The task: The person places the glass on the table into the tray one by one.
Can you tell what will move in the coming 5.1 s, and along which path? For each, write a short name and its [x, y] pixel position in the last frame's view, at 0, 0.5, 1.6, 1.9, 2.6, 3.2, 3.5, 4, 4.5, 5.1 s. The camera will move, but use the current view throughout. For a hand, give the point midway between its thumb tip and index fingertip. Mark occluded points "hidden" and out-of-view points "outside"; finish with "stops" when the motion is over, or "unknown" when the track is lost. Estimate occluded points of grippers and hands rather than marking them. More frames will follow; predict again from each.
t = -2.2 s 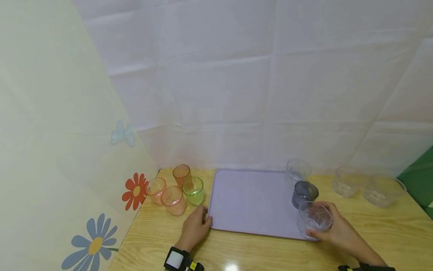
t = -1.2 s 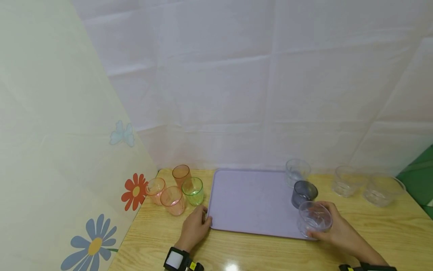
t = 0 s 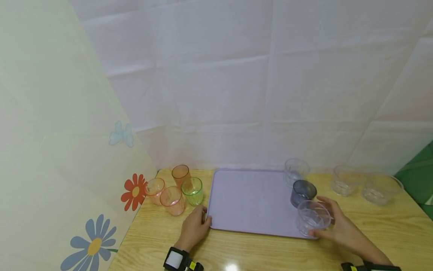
right hand: [323, 214] [329, 209] [343, 202] [348, 201] [360, 198] [369, 196] [371, 192] [384, 186] [397, 186] [401, 185]

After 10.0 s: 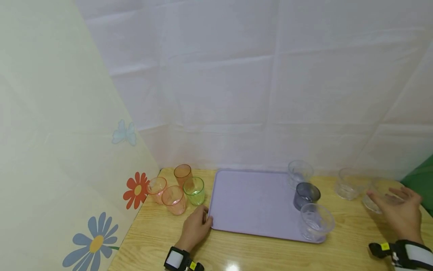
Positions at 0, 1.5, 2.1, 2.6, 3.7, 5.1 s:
clear glass cup: [383, 196] [382, 195] [379, 192] [377, 190] [370, 187] [347, 183]
right hand: [400, 189] [397, 188] [393, 185] [391, 183] [381, 181] [357, 178]

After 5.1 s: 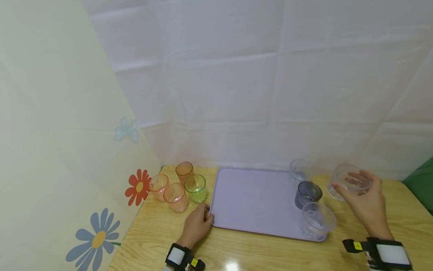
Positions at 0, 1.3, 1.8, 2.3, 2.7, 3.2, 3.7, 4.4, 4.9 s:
clear glass cup: [349, 182] [331, 179] [327, 178] [323, 177] [322, 175] [318, 175] [313, 174] [304, 174] [296, 173]
right hand: [359, 177] [340, 174] [336, 174] [333, 173] [332, 171] [326, 170] [321, 170] [311, 170] [302, 169]

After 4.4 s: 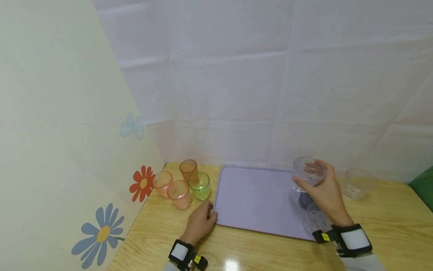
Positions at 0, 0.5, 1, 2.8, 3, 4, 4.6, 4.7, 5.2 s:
clear glass cup: [309, 174] [300, 173] [294, 173] [278, 173] [277, 172] [270, 172] stops
right hand: [316, 170] [307, 169] [301, 169] [286, 168] [285, 168] [278, 168] [276, 169] stops

